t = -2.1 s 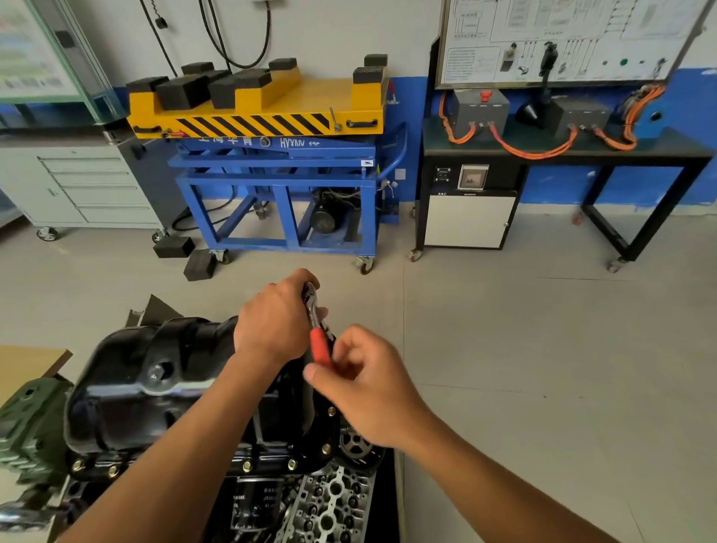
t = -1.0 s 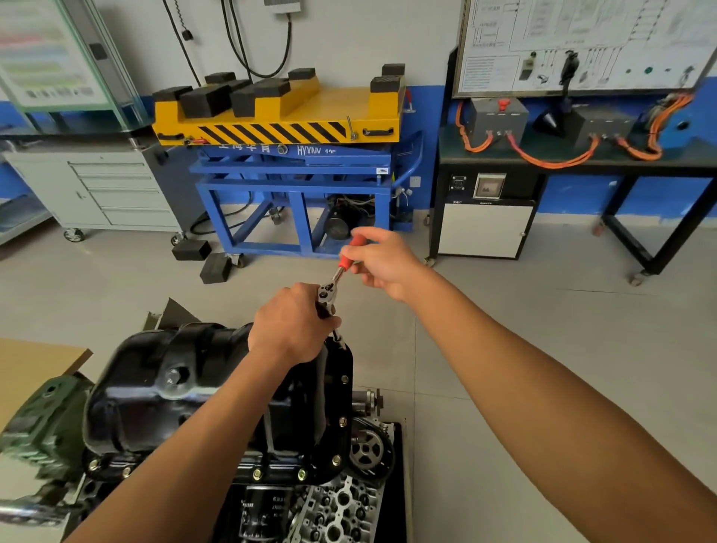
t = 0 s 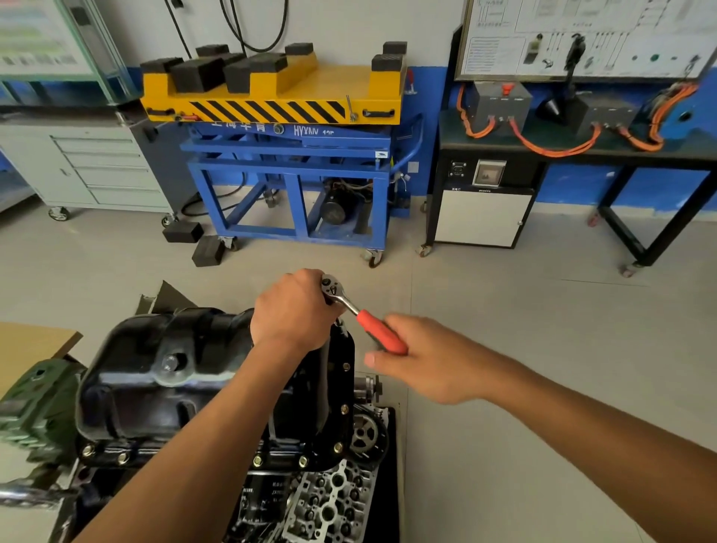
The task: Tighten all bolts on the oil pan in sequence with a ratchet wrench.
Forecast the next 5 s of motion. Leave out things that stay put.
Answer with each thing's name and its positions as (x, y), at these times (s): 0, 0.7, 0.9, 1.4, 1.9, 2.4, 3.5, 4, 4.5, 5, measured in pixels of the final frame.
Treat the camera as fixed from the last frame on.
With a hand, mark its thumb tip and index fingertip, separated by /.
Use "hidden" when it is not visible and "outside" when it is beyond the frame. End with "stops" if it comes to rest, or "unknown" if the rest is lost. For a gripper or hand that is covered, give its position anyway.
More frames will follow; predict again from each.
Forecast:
ratchet wrench with red handle: (364, 319) (364, 324) (380, 309) (350, 250) (375, 266) (354, 345) (335, 251) (362, 274) (364, 331) (337, 264)
left hand: (338, 299)/(325, 298) (342, 301)/(326, 300) (344, 300)/(330, 297) (343, 302)/(324, 299) (338, 301)/(324, 298) (323, 309)/(323, 310) (343, 302)/(321, 300) (349, 299)/(329, 303) (333, 307)/(335, 296) (340, 304)/(331, 284)
right hand: (363, 357)/(390, 354) (374, 376)/(383, 352) (399, 347)/(387, 322) (380, 245)/(349, 233) (373, 270)/(401, 267) (335, 322)/(373, 330) (358, 250)/(327, 247) (357, 279)/(384, 282) (337, 317)/(377, 318) (378, 259)/(342, 264)

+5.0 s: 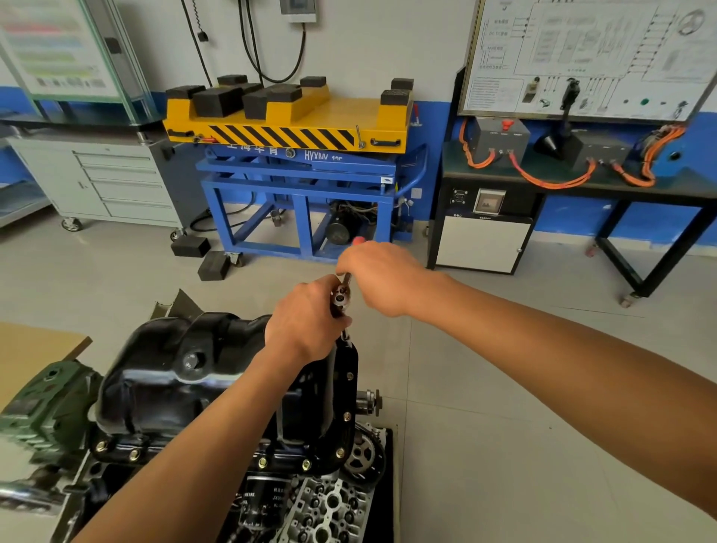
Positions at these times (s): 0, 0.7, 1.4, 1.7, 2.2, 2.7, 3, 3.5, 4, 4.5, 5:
ratchet wrench with red handle: (346, 278) (377, 294) (362, 337) (381, 308) (348, 266) (380, 296) (350, 341) (372, 322) (370, 277) (371, 276) (350, 337)
left hand: (347, 315)/(340, 296) (335, 299)/(337, 279) (342, 310)/(345, 297) (348, 310)/(347, 298) (349, 312)/(336, 300) (350, 304)/(339, 296) (331, 315)/(341, 298) (345, 307)/(348, 289) (347, 306)/(342, 297) (347, 303)/(341, 284) (330, 316)/(342, 289)
right hand: (385, 275)/(351, 278) (378, 292)/(394, 302) (358, 353)/(384, 353) (380, 317)/(398, 299) (376, 266)/(349, 263) (375, 297)/(394, 297) (328, 359)/(373, 348) (369, 338)/(401, 340) (380, 273)/(377, 271) (373, 275)/(381, 278) (333, 346)/(375, 343)

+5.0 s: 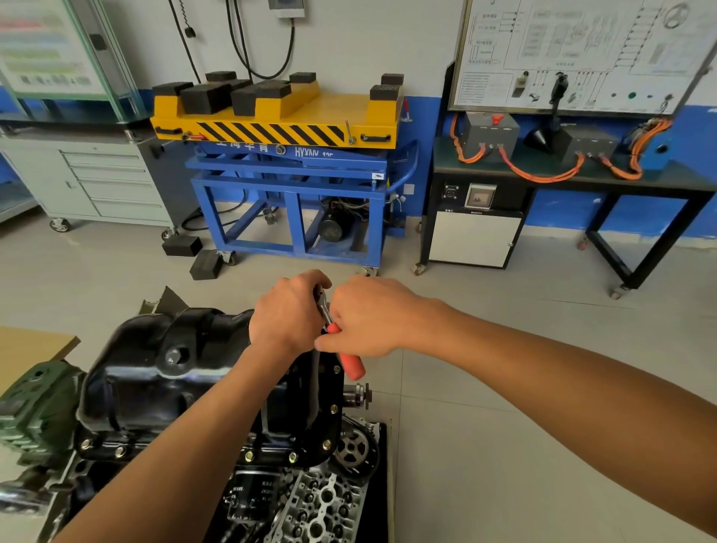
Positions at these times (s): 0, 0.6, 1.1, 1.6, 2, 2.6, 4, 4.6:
ratchet wrench with red handle: (334, 329) (359, 283) (332, 260) (360, 309) (333, 338) (360, 279) (336, 334) (355, 275)
left hand: (315, 310)/(327, 283) (330, 300)/(328, 271) (329, 300)/(321, 283) (331, 299)/(325, 287) (313, 313)/(327, 296) (331, 306)/(328, 291) (317, 308)/(328, 287) (331, 305)/(326, 284)
right hand: (316, 338)/(357, 334) (353, 289)/(381, 276) (355, 253)/(347, 254) (355, 317)/(393, 326) (310, 353)/(358, 343) (365, 278)/(368, 280) (322, 351)/(362, 341) (358, 268)/(369, 268)

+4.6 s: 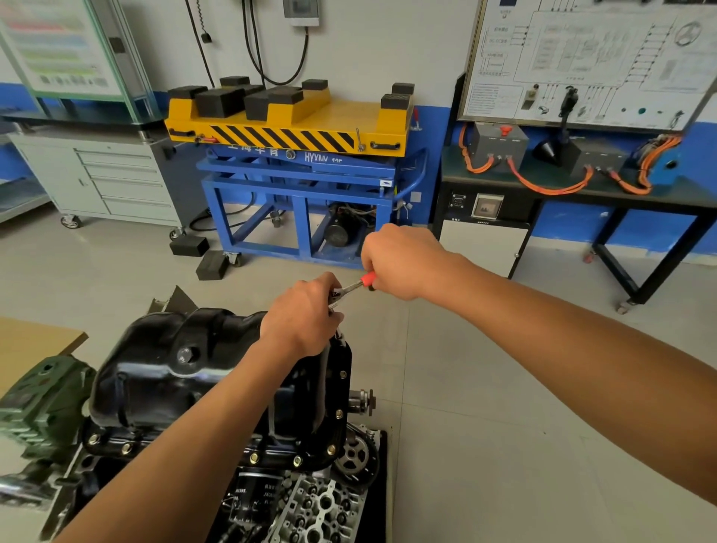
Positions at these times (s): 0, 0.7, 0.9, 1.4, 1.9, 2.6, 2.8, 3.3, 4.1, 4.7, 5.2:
ratchet wrench with red handle: (365, 281) (365, 282) (368, 322) (356, 340) (365, 279) (372, 289) (368, 336) (354, 344) (357, 271) (342, 346) (374, 328)
left hand: (340, 309)/(335, 289) (346, 304)/(333, 297) (346, 310)/(336, 294) (334, 314)/(342, 295) (340, 311)/(335, 298) (346, 302)/(335, 294) (340, 312)/(336, 302) (333, 314)/(324, 315) (348, 314)/(326, 314) (325, 317)/(337, 309) (345, 313)/(343, 286)
right hand: (368, 275)/(379, 274) (363, 283)/(381, 279) (357, 330)/(393, 324) (345, 356)/(384, 351) (374, 275)/(371, 276) (371, 287)/(392, 286) (360, 344)/(397, 340) (342, 363)/(386, 352) (366, 274)/(366, 275) (327, 345)/(365, 344) (372, 341)/(394, 339)

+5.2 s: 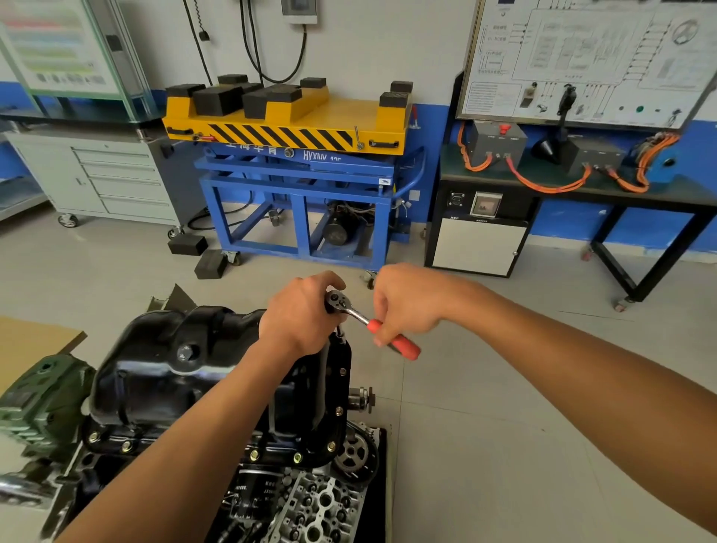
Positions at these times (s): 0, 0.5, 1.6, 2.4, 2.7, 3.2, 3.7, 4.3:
ratchet wrench with red handle: (373, 326) (344, 265) (343, 343) (377, 296) (360, 275) (373, 320) (356, 342) (357, 274)
left hand: (345, 310)/(342, 283) (344, 311)/(336, 284) (319, 312)/(336, 303) (341, 315)/(341, 306) (341, 314)/(337, 305) (337, 306)/(344, 292) (332, 315)/(346, 301) (341, 315)/(345, 301)
right hand: (372, 339)/(394, 336) (367, 264)/(350, 268) (328, 366)/(358, 350) (383, 294)/(377, 297) (380, 268)/(364, 280) (366, 331)/(392, 334) (340, 356)/(371, 345) (380, 262)/(374, 270)

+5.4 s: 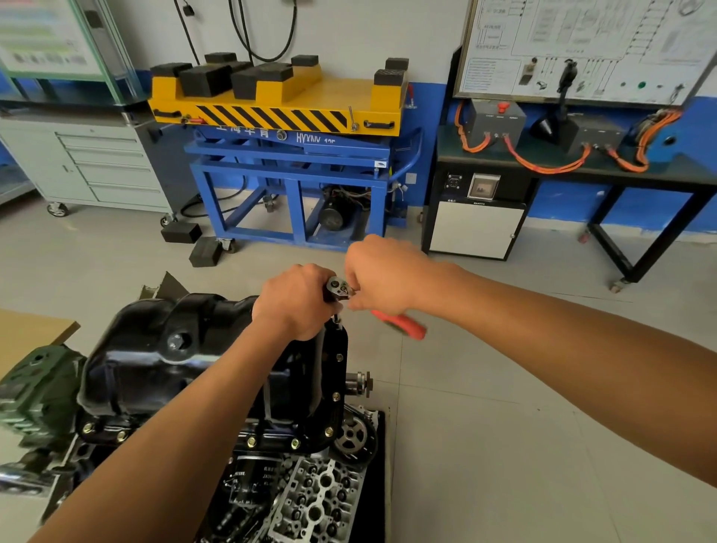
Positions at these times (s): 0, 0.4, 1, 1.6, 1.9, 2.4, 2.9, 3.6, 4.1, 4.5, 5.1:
ratchet wrench with red handle: (376, 310) (346, 255) (353, 329) (363, 265) (341, 249) (366, 320) (366, 264) (342, 252) (380, 321) (382, 315) (323, 253)
left hand: (338, 300)/(331, 298) (338, 302)/(330, 295) (340, 298)/(333, 296) (336, 294)/(326, 287) (340, 295)/(328, 277) (324, 293)/(312, 294) (339, 293)/(319, 291) (340, 294)/(322, 285) (306, 305)/(340, 289) (337, 312)/(342, 309) (339, 310)/(345, 309)
right hand: (352, 300)/(366, 293) (366, 261)/(347, 273) (332, 285)/(362, 298) (345, 283)/(348, 289) (342, 291)/(353, 288) (342, 277)/(343, 284) (347, 280)/(348, 289) (338, 291)/(324, 273) (333, 285)/(354, 289) (331, 285)/(351, 298) (338, 293)/(335, 297)

